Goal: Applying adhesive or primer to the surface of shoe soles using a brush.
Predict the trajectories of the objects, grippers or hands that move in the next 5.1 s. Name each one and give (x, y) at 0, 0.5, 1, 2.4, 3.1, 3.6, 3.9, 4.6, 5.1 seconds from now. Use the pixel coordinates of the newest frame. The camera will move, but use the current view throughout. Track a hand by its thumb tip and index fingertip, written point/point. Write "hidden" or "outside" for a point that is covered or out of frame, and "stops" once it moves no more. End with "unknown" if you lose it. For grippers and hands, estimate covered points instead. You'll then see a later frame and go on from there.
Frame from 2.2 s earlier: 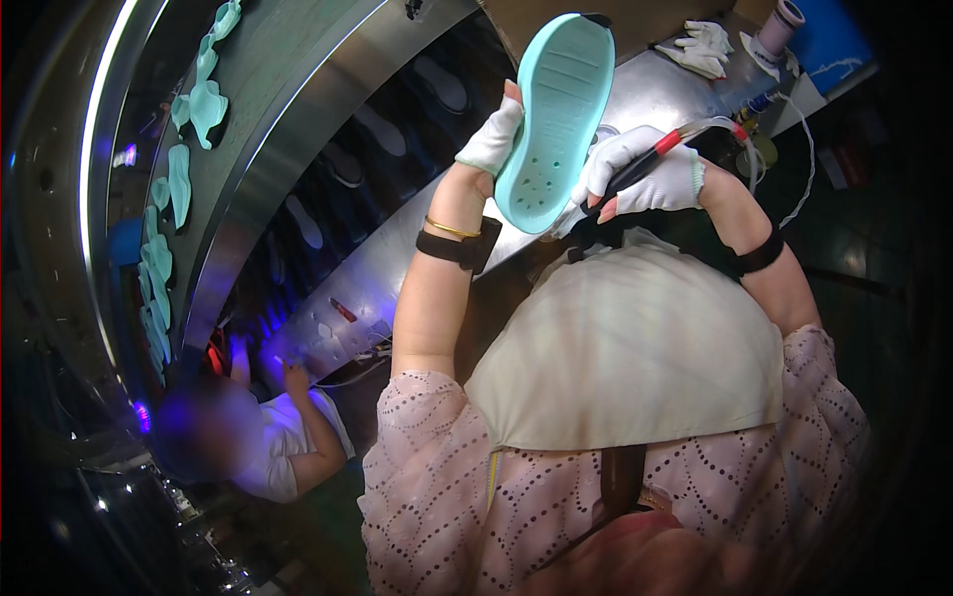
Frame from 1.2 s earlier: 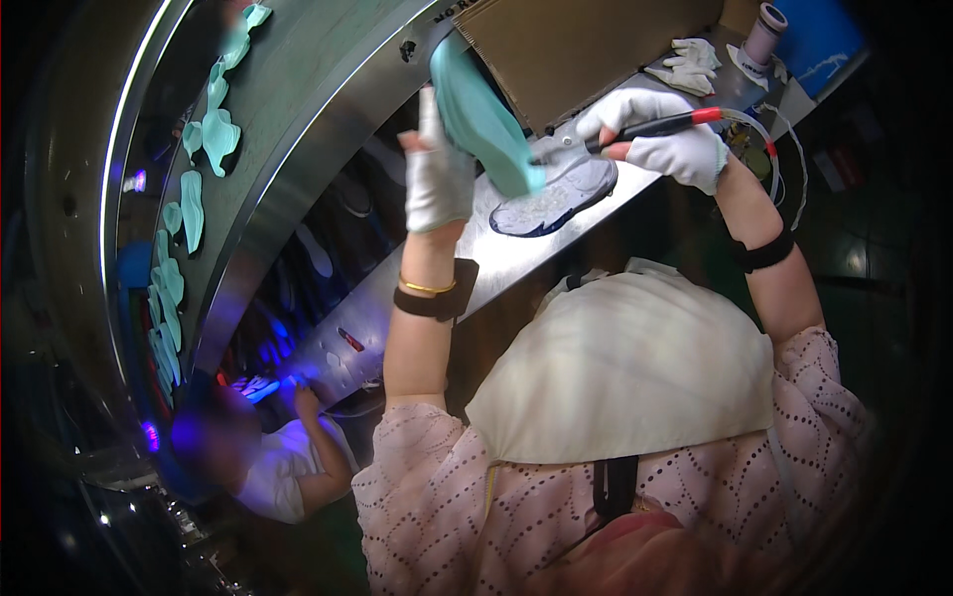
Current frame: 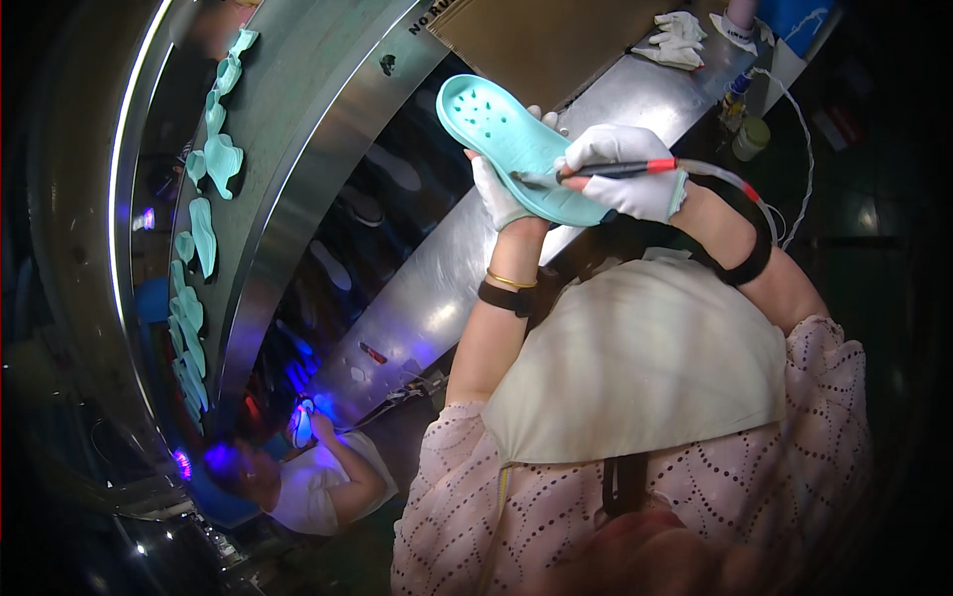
black and red adhesive brush with hose: (603, 170) (625, 151) (622, 169) (606, 149) (596, 129) (573, 197) (571, 134) (588, 99) (584, 165)
mint green shoe sole: (521, 152) (515, 139) (516, 93) (552, 145) (533, 137) (504, 137) (509, 138) (514, 159) (494, 162)
left hand: (462, 147)/(511, 108) (451, 141)/(512, 99) (454, 136)/(527, 89) (496, 123)/(526, 119) (475, 125)/(531, 119) (461, 165)/(508, 130) (469, 160)/(519, 129) (474, 177)/(523, 154) (448, 185)/(494, 154)
right hand: (582, 186)/(575, 173) (589, 167)/(588, 158) (586, 188)/(583, 173) (598, 189)/(581, 172) (576, 166)/(571, 151) (538, 204)/(539, 197) (530, 139)/(535, 130) (577, 101)/(562, 87) (558, 177)/(548, 163)

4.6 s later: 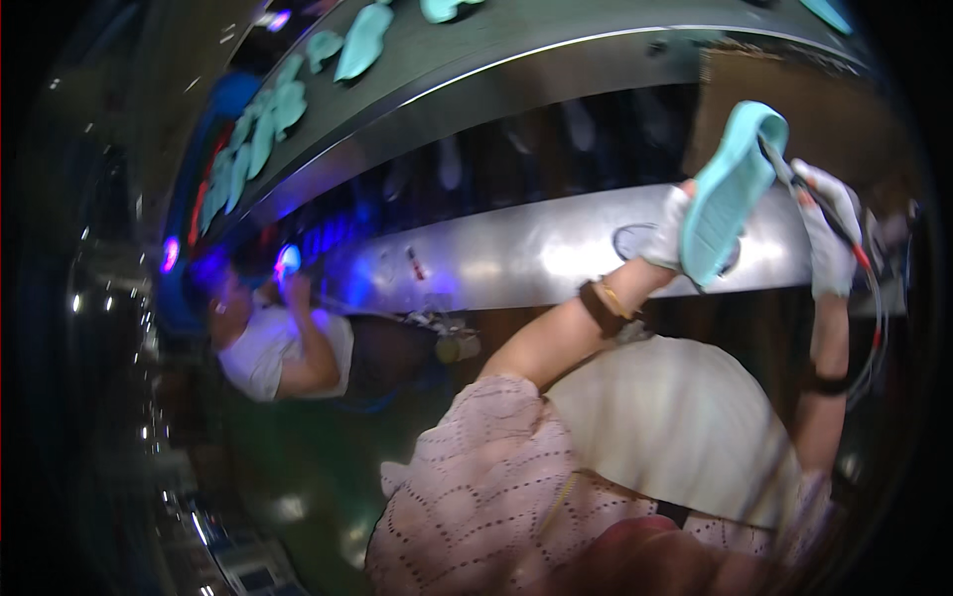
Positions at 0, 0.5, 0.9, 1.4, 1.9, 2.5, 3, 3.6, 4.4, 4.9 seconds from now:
black and red adhesive brush with hose: (812, 197) (795, 242) (795, 268) (831, 216) (784, 210) (803, 222) (793, 208) (738, 260) (743, 305) (745, 295)
mint green shoe sole: (730, 191) (718, 181) (707, 164) (635, 7) hidden hidden hidden hidden hidden hidden
mint green shoe sole: (447, 7) (447, 7) (447, 7) (447, 7) outside (538, 141) (714, 260) (685, 250) (668, 207) (694, 204)
left hand: (695, 178)/(733, 191) (677, 169)/(716, 174) (668, 167)/(699, 159) (568, 11)/(617, 5) (454, 30)/(444, 17) (380, 79)/(382, 94) (662, 164)/(735, 191) (633, 161)/(695, 170) (607, 192)/(686, 186) (619, 162)/(712, 190)
right hand: (802, 191)/(802, 173) (771, 234)/(777, 220) (771, 263)/(778, 253) (796, 207)/(806, 194) (760, 204)/(764, 198) (772, 204)/(777, 192) (764, 195)/(771, 183) (709, 254)/(712, 243) (708, 295)/(713, 284) (704, 301)/(707, 293)

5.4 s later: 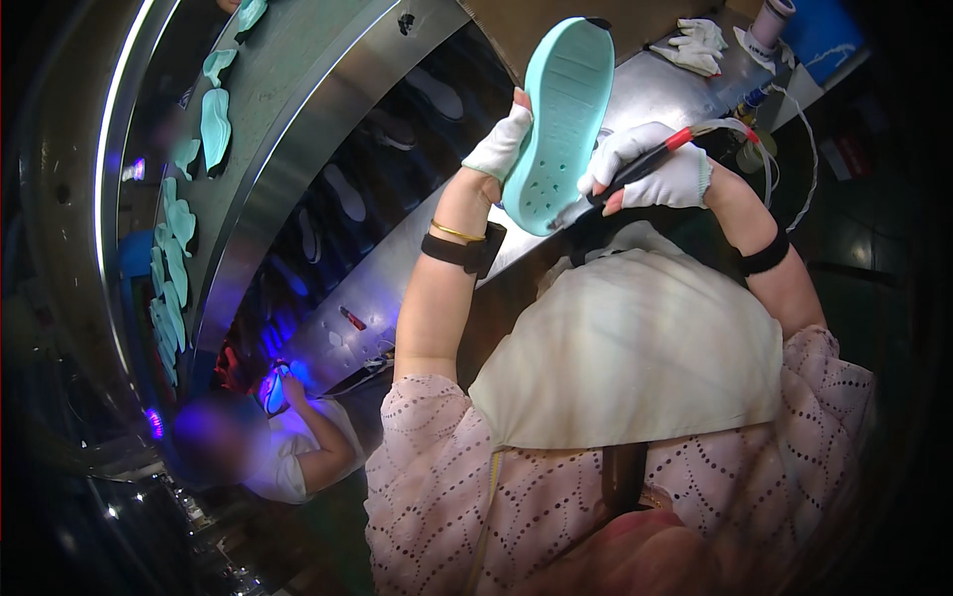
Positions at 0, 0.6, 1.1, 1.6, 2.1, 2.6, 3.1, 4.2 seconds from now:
black and red adhesive brush with hose: (633, 168) (629, 148) (641, 99) (619, 120) (622, 155) (638, 157) (639, 158) (614, 169)
mint green shoe sole: (560, 127) (541, 136) (485, 137) (567, 156) (547, 139) (526, 134) (535, 92) (574, 131)
left hand: (513, 86)/(570, 108) (517, 84)/(549, 106) (415, 113)/(490, 94) (505, 130)/(562, 114) (475, 123)/(534, 94) (458, 120)/(529, 90) (471, 121)/(538, 81) (509, 105)/(550, 103)
right hand: (610, 210)/(606, 189) (608, 171)/(612, 159) (616, 118)/(607, 97) (579, 126)/(578, 114) (589, 169)/(586, 156) (596, 166)/(594, 161) (592, 174)/(591, 163) (594, 208)/(583, 186)

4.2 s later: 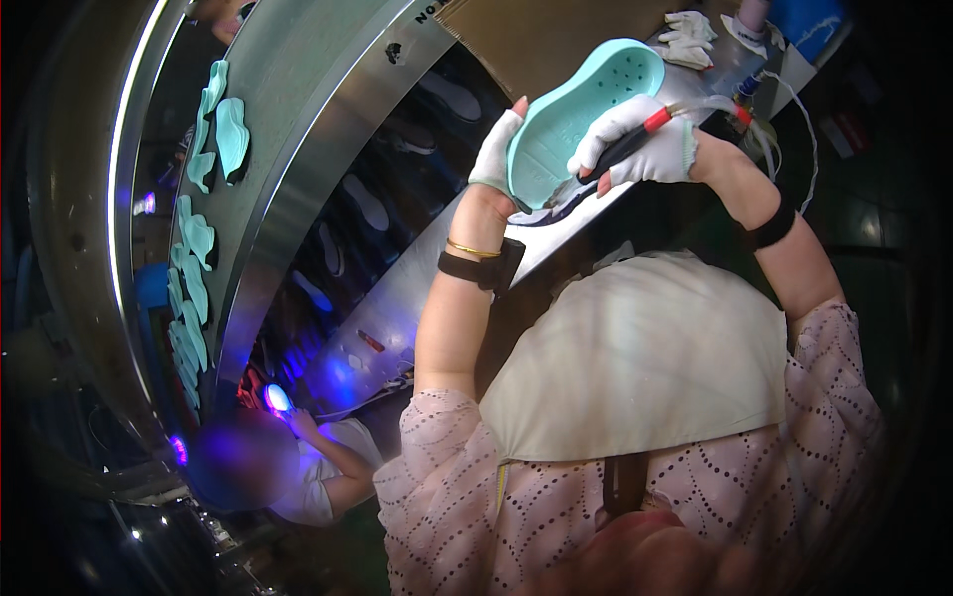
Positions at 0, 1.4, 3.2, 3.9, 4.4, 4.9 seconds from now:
black and red adhesive brush with hose: (615, 152) (591, 170) (605, 105) (617, 115) (629, 104) (598, 110)
mint green shoe sole: (573, 119) (509, 113) (370, 53) hidden hidden hidden
mint green shoe sole: (231, 137) (231, 137) (231, 137) (229, 139) (333, 278) (550, 234)
left hand: (511, 104)/(550, 99) (475, 136)/(524, 102) (312, 84)/(364, 35) (246, 191)/(242, 184) (200, 281)/(227, 284) (454, 175)/(534, 134)
right hand: (600, 192)/(587, 170) (554, 172)/(554, 171) (579, 121)/(567, 112) (592, 134)/(579, 112) (593, 120)/(588, 99) (553, 131)/(552, 110)

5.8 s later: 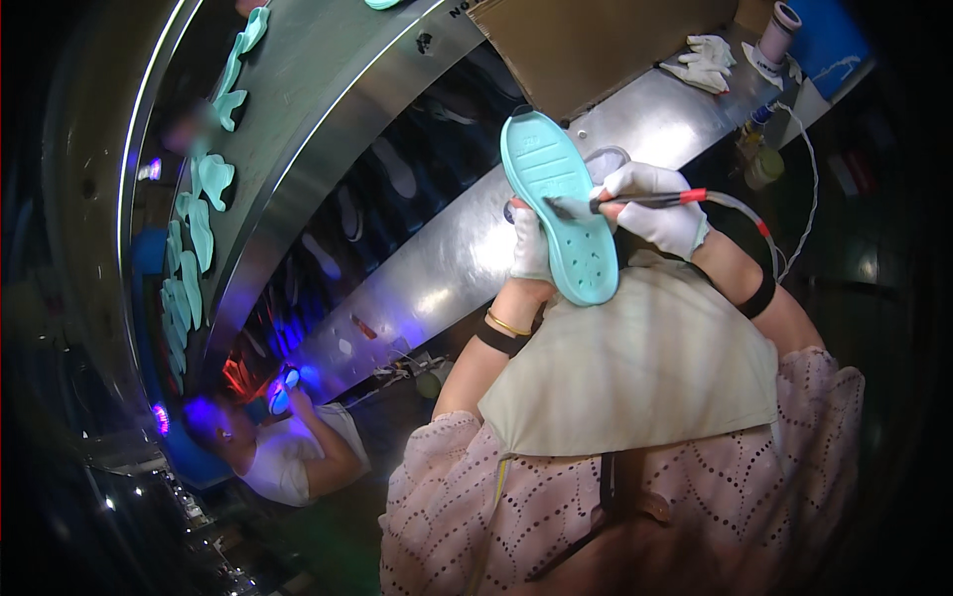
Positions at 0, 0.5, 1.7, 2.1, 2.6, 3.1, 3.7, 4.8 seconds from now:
black and red adhesive brush with hose: (640, 200) (647, 193) (620, 198) (623, 173) (632, 136) (613, 139) (623, 185) (612, 229)
mint green shoe sole: (560, 209) (498, 164) (544, 167) (534, 158) (529, 179) (558, 177) (521, 169) (515, 137)
left hand: (499, 191)/(570, 175) (438, 186)/(519, 124) (525, 119)/(556, 129) (511, 110)/(548, 129) (485, 155)/(534, 141) (504, 154)/(551, 133) (464, 152)/(518, 121) (455, 149)/(527, 116)
right hand: (609, 213)/(606, 203) (595, 213)/(597, 202) (592, 231)/(593, 218) (599, 198)/(599, 188) (599, 138)/(599, 131) (574, 154)/(573, 143) (583, 217)/(579, 207) (570, 242)/(572, 232)

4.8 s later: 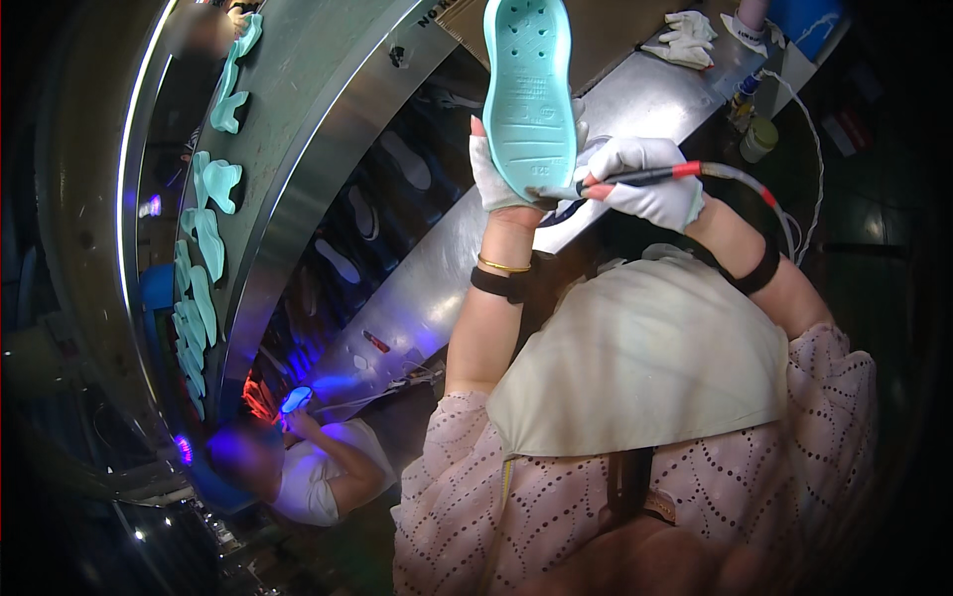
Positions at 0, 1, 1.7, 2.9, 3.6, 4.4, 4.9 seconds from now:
black and red adhesive brush with hose: (633, 177) (598, 170) (607, 130) (596, 87) (572, 169) (519, 132) (563, 173)
mint green shoe sole: (530, 98) (558, 136) (536, 143) (498, 139) (464, 141) (442, 154) (402, 128)
left hand: (470, 119)/(535, 85) (504, 117)/(527, 108) (482, 117)/(515, 116) (454, 161)/(502, 126) (418, 169)/(463, 139) (395, 181)/(445, 143) (348, 157)/(403, 110)
right hand: (594, 195)/(595, 185) (588, 207)/(575, 187) (599, 168)/(582, 150) (545, 83)/(541, 86) (549, 169)/(540, 161) (497, 141)/(486, 126) (547, 194)/(529, 186)

